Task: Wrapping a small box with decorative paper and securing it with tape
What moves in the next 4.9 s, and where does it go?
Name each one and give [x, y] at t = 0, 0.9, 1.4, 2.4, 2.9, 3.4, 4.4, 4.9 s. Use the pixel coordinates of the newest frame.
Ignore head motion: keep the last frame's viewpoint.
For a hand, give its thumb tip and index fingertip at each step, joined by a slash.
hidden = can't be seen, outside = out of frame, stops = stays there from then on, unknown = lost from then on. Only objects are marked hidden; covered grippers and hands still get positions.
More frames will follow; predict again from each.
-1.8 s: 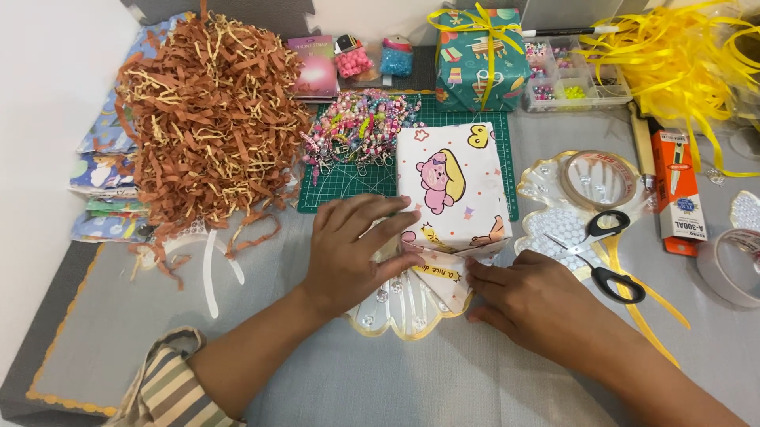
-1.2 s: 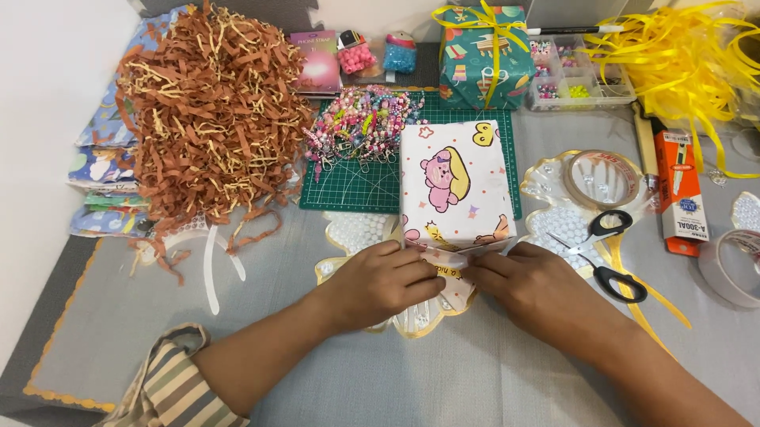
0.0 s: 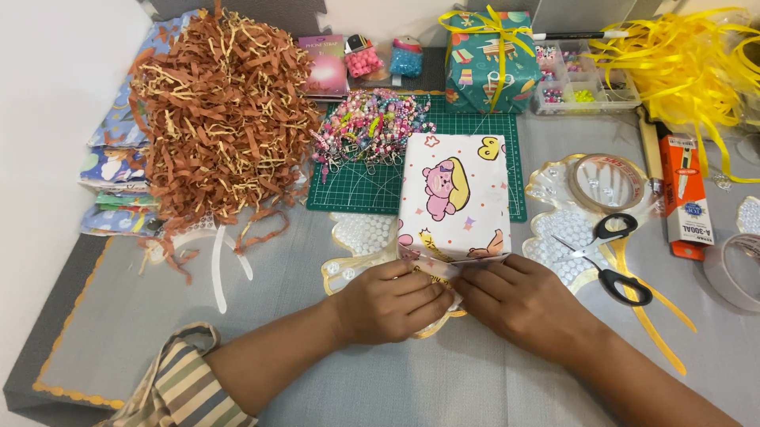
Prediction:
narrow roll of clear tape: [607, 183] [607, 183] [607, 183] [571, 204] [516, 272] [508, 272] [489, 258] [486, 258]
left hand: [448, 294]/[445, 295] [453, 301]/[448, 296] [453, 315]/[432, 268] [443, 284]/[440, 256] [442, 303]/[431, 255] [438, 312]/[432, 292] [426, 289]/[426, 292] [418, 290]/[417, 283]
right hand: [461, 291]/[468, 293] [469, 295]/[454, 276] [470, 315]/[454, 286] [530, 232]/[548, 248] [488, 305]/[484, 303] [480, 306]/[481, 303] [480, 288]/[479, 294] [481, 297]/[474, 293]

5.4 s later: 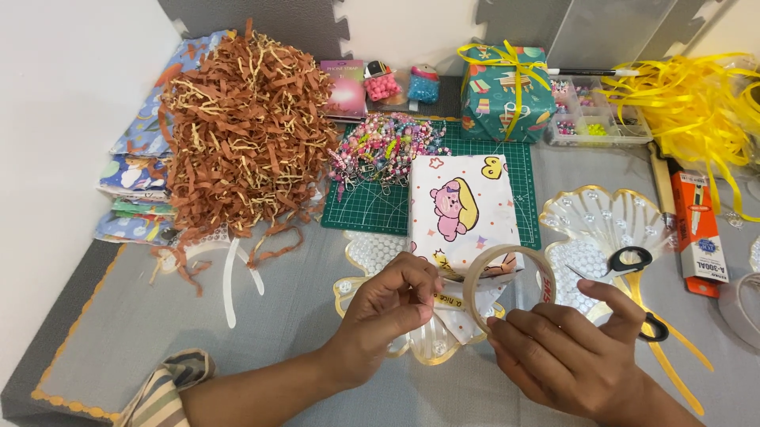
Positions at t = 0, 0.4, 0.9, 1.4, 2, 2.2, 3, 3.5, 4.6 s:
narrow roll of clear tape: [509, 291] [504, 264] [488, 220] [482, 216] [477, 218] stops
black-handled scissors: [608, 282] [608, 282] [608, 282] [608, 282] [608, 282] [616, 286] [631, 292] [691, 239] [456, 262]
left hand: [428, 312]/[425, 307] [426, 295]/[427, 292] [423, 259]/[420, 244] [417, 253]/[417, 245] [391, 237]/[389, 231] [391, 238]/[391, 230] [393, 242]/[389, 236] [392, 243]/[390, 237] [396, 246]/[395, 244]
right hand: [498, 334]/[497, 326] [512, 305]/[506, 303] [527, 240]/[502, 243] [514, 241]/[493, 238] [511, 244]/[494, 244] [557, 251]/[545, 211] [655, 312]/[649, 275] [694, 263]/[702, 236] [491, 290]/[499, 242]

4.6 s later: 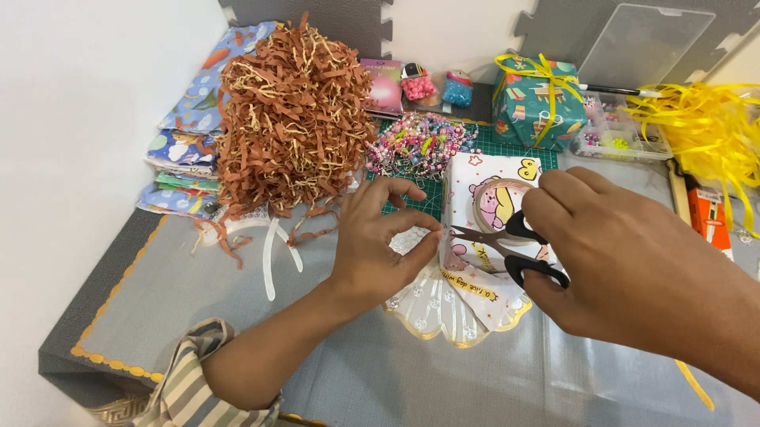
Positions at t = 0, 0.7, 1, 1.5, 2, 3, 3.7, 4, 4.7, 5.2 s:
narrow roll of clear tape: [506, 208] [506, 208] [506, 208] [506, 208] [621, 174] [644, 197] stops
black-handled scissors: [505, 246] [494, 242] [495, 242] [506, 224] [609, 196] [628, 210] stops
left hand: [438, 232]/[438, 230] [438, 235]/[438, 233] [438, 233]/[437, 232] [419, 211]/[418, 211] [437, 229]/[434, 228] [479, 310]/[437, 321] [480, 326]/[451, 362] [471, 297]/[482, 311] [461, 262]/[482, 246] [467, 297]/[484, 240]
right hand: [528, 277]/[538, 234] [515, 269]/[523, 233] [520, 258]/[536, 241] [529, 254]/[535, 213] [628, 211]/[648, 188] [610, 242]/[612, 239] [485, 342]/[484, 338] [497, 332]/[503, 335] [516, 323]/[487, 307] [504, 321]/[495, 308]

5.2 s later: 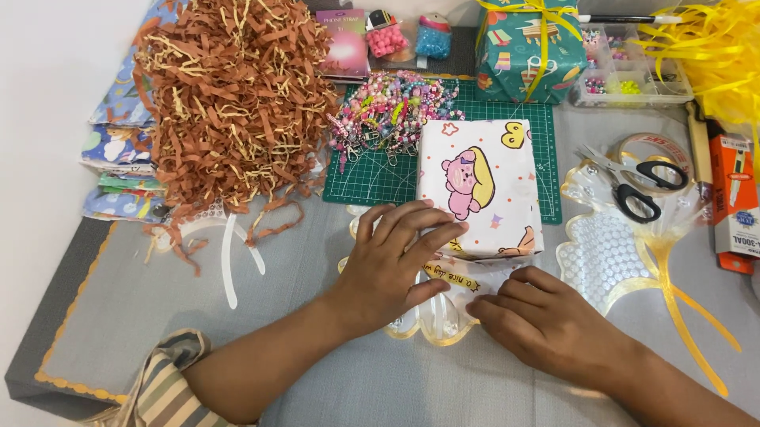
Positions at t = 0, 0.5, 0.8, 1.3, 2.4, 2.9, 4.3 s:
box wrapped in white cartoon bear paper: [479, 192] [478, 193] [477, 193] [486, 217] stops
left hand: [448, 287]/[460, 228] [461, 305]/[456, 223] [467, 327]/[459, 228] [466, 299]/[475, 262] [477, 286]/[479, 263] stops
right hand: [485, 318]/[474, 305] [486, 324]/[473, 311] [484, 318]/[485, 309] [494, 307]/[513, 317] [491, 290]/[543, 267] [516, 298]/[519, 292] [484, 281]/[506, 295]

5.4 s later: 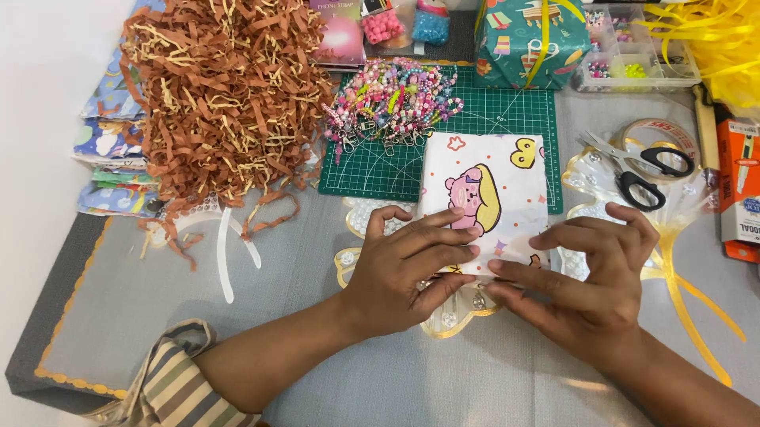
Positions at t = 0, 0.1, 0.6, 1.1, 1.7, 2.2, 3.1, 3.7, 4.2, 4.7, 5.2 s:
box wrapped in white cartoon bear paper: [484, 205] [484, 205] [482, 202] [474, 206] [476, 211] [445, 244] [464, 208] [525, 273] [452, 201] [487, 181] [486, 177]
left hand: [472, 272]/[472, 257] [473, 272]/[473, 257] [484, 272]/[473, 255] [449, 268]/[392, 184] [469, 295]/[393, 174] [471, 328]/[383, 232] [411, 237]/[375, 167] [379, 208]/[425, 195] [391, 207]/[374, 173] [421, 228]/[394, 172] [443, 268]/[404, 173]
right hand: [488, 281]/[499, 265] [487, 282]/[499, 270] [498, 275]/[502, 268] [525, 244]/[530, 184] [499, 292]/[557, 190] [483, 326]/[562, 234] [556, 275]/[594, 165] [630, 260]/[563, 150] [575, 254]/[525, 193] [551, 219]/[556, 165] [512, 235]/[496, 209]

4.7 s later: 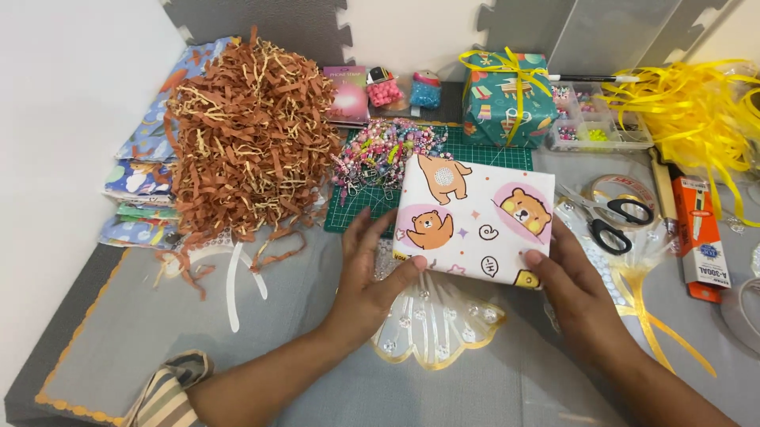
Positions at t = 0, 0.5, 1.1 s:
left hand: [418, 262]/[394, 213] [438, 299]/[403, 214] [434, 297]/[399, 214]
right hand: [531, 256]/[534, 210] [498, 271]/[484, 249] [513, 260]/[531, 223]

